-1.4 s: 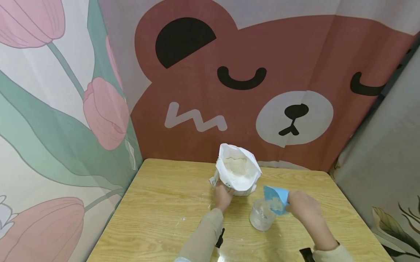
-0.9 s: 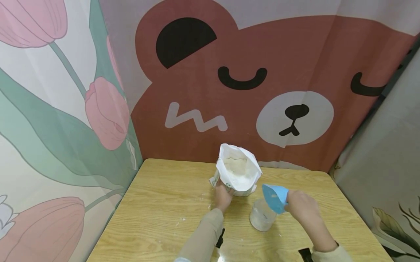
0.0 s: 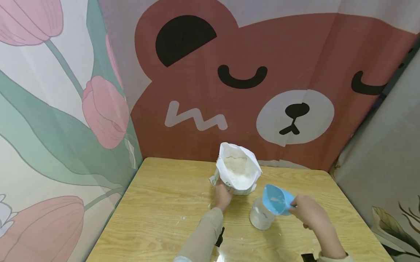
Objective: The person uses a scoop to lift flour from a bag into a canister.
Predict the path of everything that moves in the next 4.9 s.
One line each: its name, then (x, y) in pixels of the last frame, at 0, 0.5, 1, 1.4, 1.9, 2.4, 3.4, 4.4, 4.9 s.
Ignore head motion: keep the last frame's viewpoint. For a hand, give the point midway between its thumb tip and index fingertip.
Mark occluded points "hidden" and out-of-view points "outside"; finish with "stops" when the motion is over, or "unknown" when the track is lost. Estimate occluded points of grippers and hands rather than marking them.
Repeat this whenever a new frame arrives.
light blue plastic scoop: (283, 202) (282, 203) (287, 197) (285, 190) (286, 190) (282, 186) (260, 182) (251, 177) (248, 175)
right hand: (291, 210) (293, 211) (299, 208) (297, 204) (297, 203) (293, 200) (273, 196) (262, 189) (256, 185)

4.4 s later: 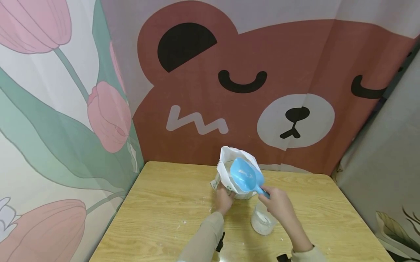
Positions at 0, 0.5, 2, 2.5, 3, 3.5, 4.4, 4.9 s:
light blue plastic scoop: (251, 180) (249, 178) (246, 171) (246, 170) (246, 168) (243, 166) stops
right hand: (262, 192) (257, 188) (252, 185) (251, 183) (253, 181) (250, 177) (248, 174) (247, 173)

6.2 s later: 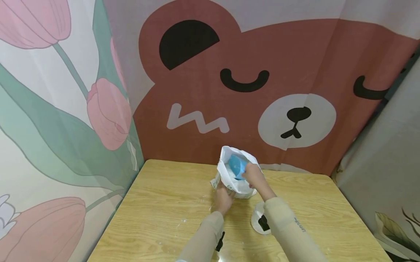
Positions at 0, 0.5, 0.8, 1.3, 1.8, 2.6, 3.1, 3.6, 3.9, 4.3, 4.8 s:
light blue plastic scoop: (240, 169) (240, 170) (240, 169) (242, 170) (243, 172) (246, 173) (248, 175) (250, 177) (251, 177) (252, 180) (255, 183)
right hand: (247, 177) (245, 176) (245, 175) (247, 174) (249, 175) (253, 179) (255, 181) (258, 182) (260, 183) (262, 187) (266, 190)

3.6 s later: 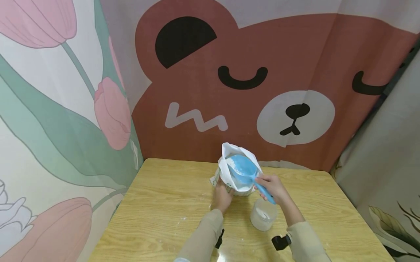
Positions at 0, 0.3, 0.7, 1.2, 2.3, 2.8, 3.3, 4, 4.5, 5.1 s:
light blue plastic scoop: (249, 175) (250, 175) (251, 178) (254, 181) (273, 196) (283, 203) (289, 210) (289, 213) (287, 209) (286, 206)
right hand: (257, 180) (259, 181) (260, 185) (265, 187) (286, 208) (298, 215) (302, 221) (302, 221) (301, 214) (298, 210)

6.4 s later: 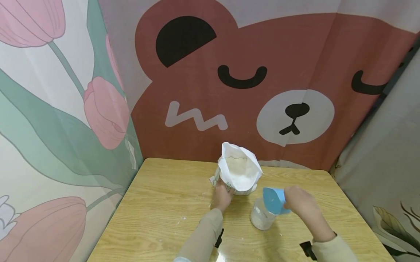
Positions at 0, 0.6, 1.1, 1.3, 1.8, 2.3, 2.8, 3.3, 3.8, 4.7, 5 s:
light blue plastic scoop: (280, 201) (281, 201) (284, 201) (287, 199) (288, 191) (287, 189) (277, 184) (261, 177) (250, 170) (246, 167) (243, 165)
right hand: (290, 208) (292, 210) (296, 210) (296, 209) (297, 204) (296, 201) (286, 197) (271, 190) (260, 185) (254, 177) (253, 174)

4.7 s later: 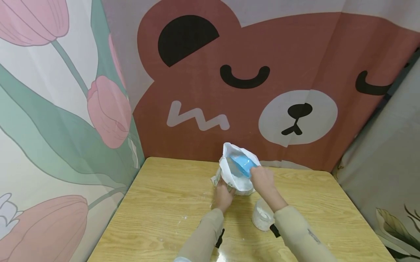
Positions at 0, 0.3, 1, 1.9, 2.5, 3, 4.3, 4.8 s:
light blue plastic scoop: (247, 167) (245, 165) (242, 165) (240, 163) (240, 165) (239, 166) (244, 167) (242, 169)
right hand: (256, 178) (254, 175) (250, 173) stops

